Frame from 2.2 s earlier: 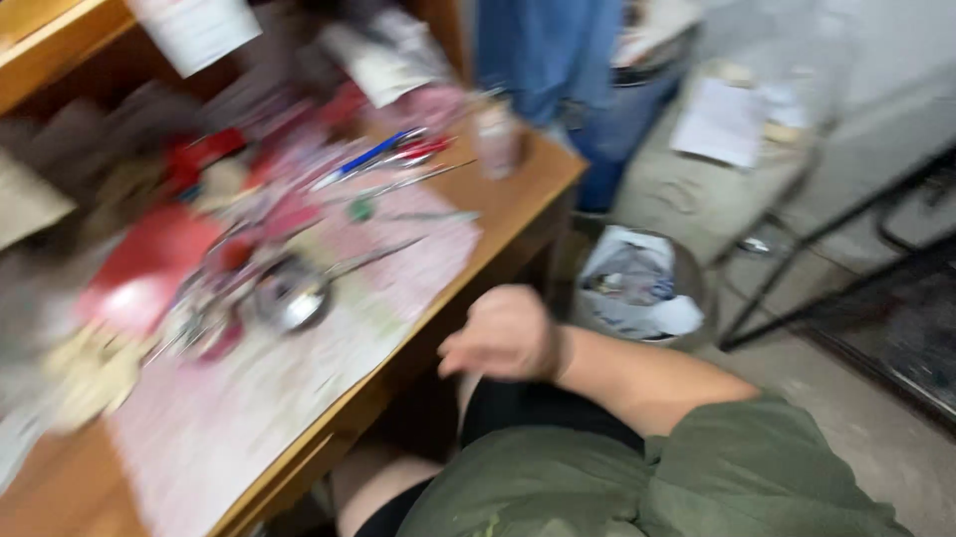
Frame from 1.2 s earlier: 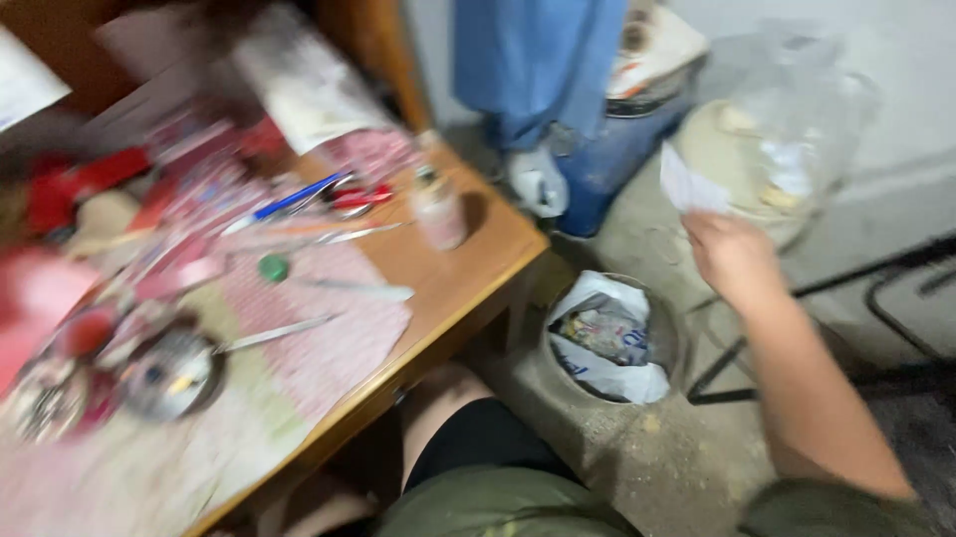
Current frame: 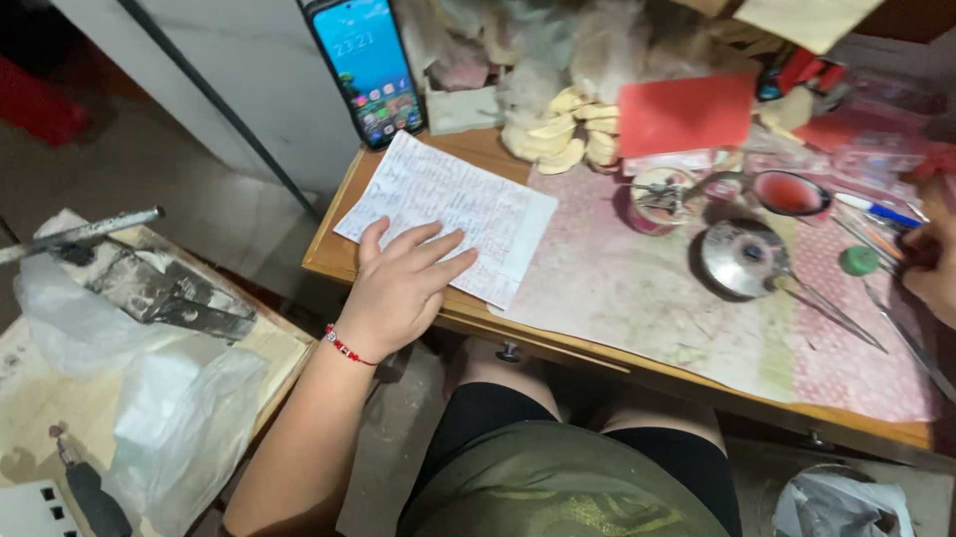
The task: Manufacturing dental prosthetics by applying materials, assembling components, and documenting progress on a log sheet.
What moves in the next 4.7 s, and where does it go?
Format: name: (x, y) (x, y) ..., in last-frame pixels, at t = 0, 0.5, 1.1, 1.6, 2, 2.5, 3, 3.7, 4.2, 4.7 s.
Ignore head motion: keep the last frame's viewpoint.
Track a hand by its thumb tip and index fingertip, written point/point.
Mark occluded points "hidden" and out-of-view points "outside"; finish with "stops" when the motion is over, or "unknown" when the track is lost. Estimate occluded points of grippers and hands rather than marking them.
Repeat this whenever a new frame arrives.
handwritten log sheet: (448, 218) (413, 195) (413, 193) (431, 201) (447, 207) stops
orange ballpoint pen: (878, 239) (690, 259) (579, 265) (570, 282) (571, 280) (572, 285) (572, 287) (574, 289) (575, 289) (569, 261)
left hand: (434, 281)/(472, 258) (485, 331)/(478, 282) (469, 288)/(481, 290) (471, 286)/(477, 290) stops
right hand: (907, 281)/(906, 243) (673, 273)/(645, 252) (510, 278)/(528, 281) (505, 286)/(522, 292) (506, 285)/(523, 291) (505, 284)/(526, 291) (508, 287)/(527, 291) (508, 284)/(528, 291) (509, 283)/(530, 289) (509, 276)/(517, 271)

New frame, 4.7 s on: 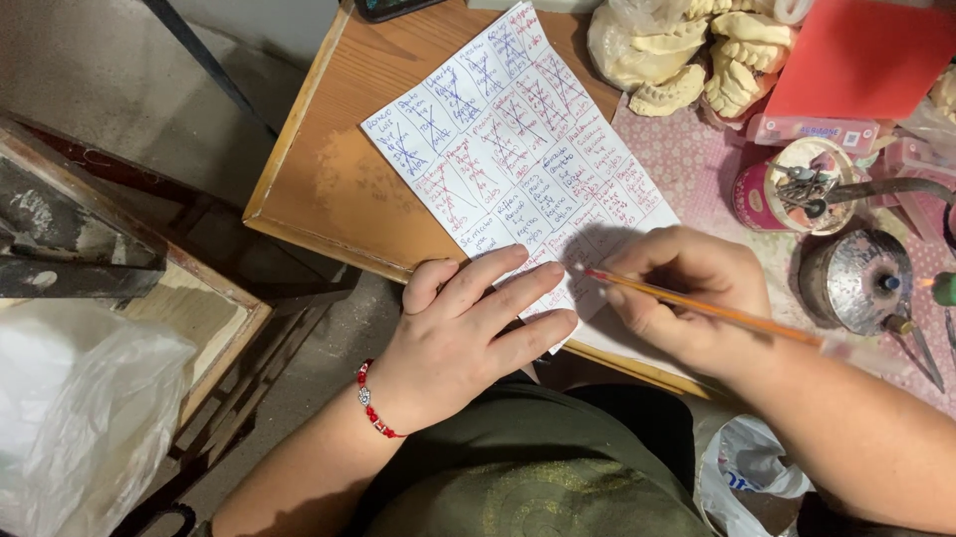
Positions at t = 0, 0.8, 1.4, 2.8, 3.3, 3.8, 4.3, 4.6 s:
orange ballpoint pen: (735, 318) (746, 362) (746, 362) (750, 375) (755, 376) (749, 377) (752, 378) (756, 382)
right hand: (606, 300)/(617, 294) (597, 310)/(615, 329) (598, 308)/(618, 329) (599, 319)/(621, 344) (603, 315)/(624, 338) (600, 327)/(620, 347) stops

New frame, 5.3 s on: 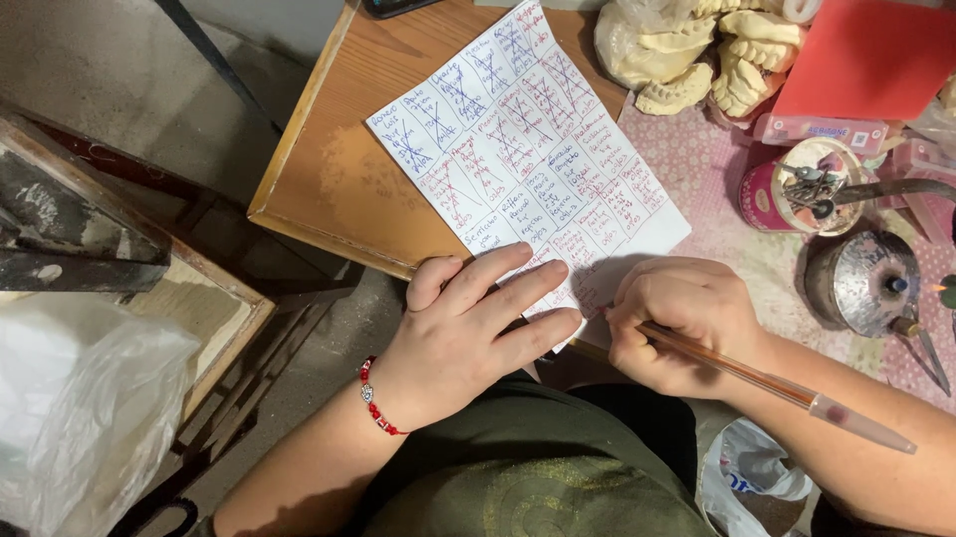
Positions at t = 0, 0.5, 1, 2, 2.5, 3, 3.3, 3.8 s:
orange ballpoint pen: (759, 379) (762, 379) (772, 349) (769, 351) (770, 351) (783, 346) (768, 328) (801, 342)
right hand: (610, 315)/(634, 342) (611, 313)/(638, 339) (623, 306)/(644, 328) (621, 304)/(641, 325) (625, 303)/(649, 329) (626, 301)/(646, 317) (625, 289)/(630, 295) (646, 294)/(659, 314)

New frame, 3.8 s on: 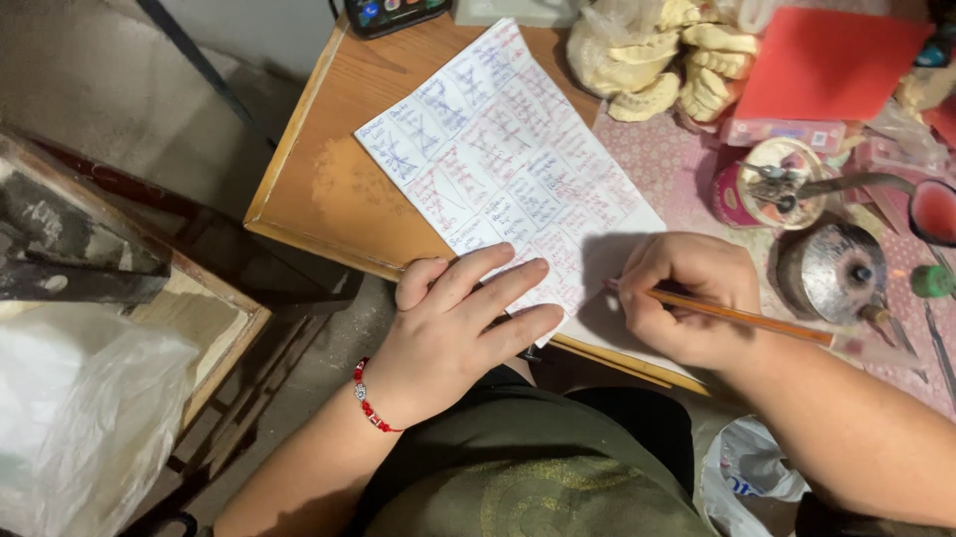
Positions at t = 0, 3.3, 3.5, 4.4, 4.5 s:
handwritten log sheet: (511, 182) outside outside hidden hidden
orange ballpoint pen: (762, 324) (955, 286) stops
small green burner cap: (931, 280) (931, 280) (931, 280) outside (937, 297)
left hand: (535, 311)/(554, 316) (858, 504)/(844, 508) (787, 484)/(799, 476) (696, 327)/(690, 327) (693, 326)/(682, 322)
right hand: (621, 287)/(634, 305) (892, 516)/(894, 494) outside outside (934, 318)/outside

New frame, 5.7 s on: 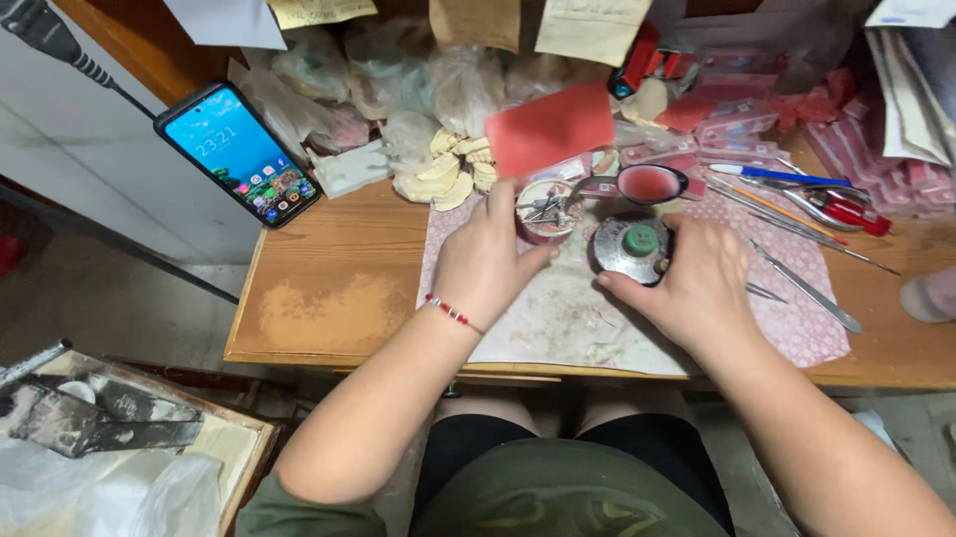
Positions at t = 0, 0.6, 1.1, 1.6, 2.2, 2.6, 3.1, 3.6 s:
small green burner cap: (639, 239) (662, 217) stops
round metal alcohol burner: (630, 252) (652, 229) stops
pink cup holding metal bits and a wax ladle: (545, 212) (568, 204) stops
amber jar: hidden hidden hidden outside (416, 317) (366, 292) (539, 405) outside
dark red jar lid: hidden hidden hidden hidden (427, 321) (464, 282) (495, 250) (495, 250)
left hand: (551, 255)/(519, 188) (579, 239)/(538, 188) outside outside (425, 327)/(405, 261) (383, 313)/(337, 255) (544, 440)/(569, 364) outside
right hand: (614, 283)/(670, 222) (627, 260)/(687, 206) (655, 322)/(712, 353) (511, 257)/(530, 252) (408, 339)/(408, 282) (472, 255)/(462, 233) (541, 468)/(533, 420) outside

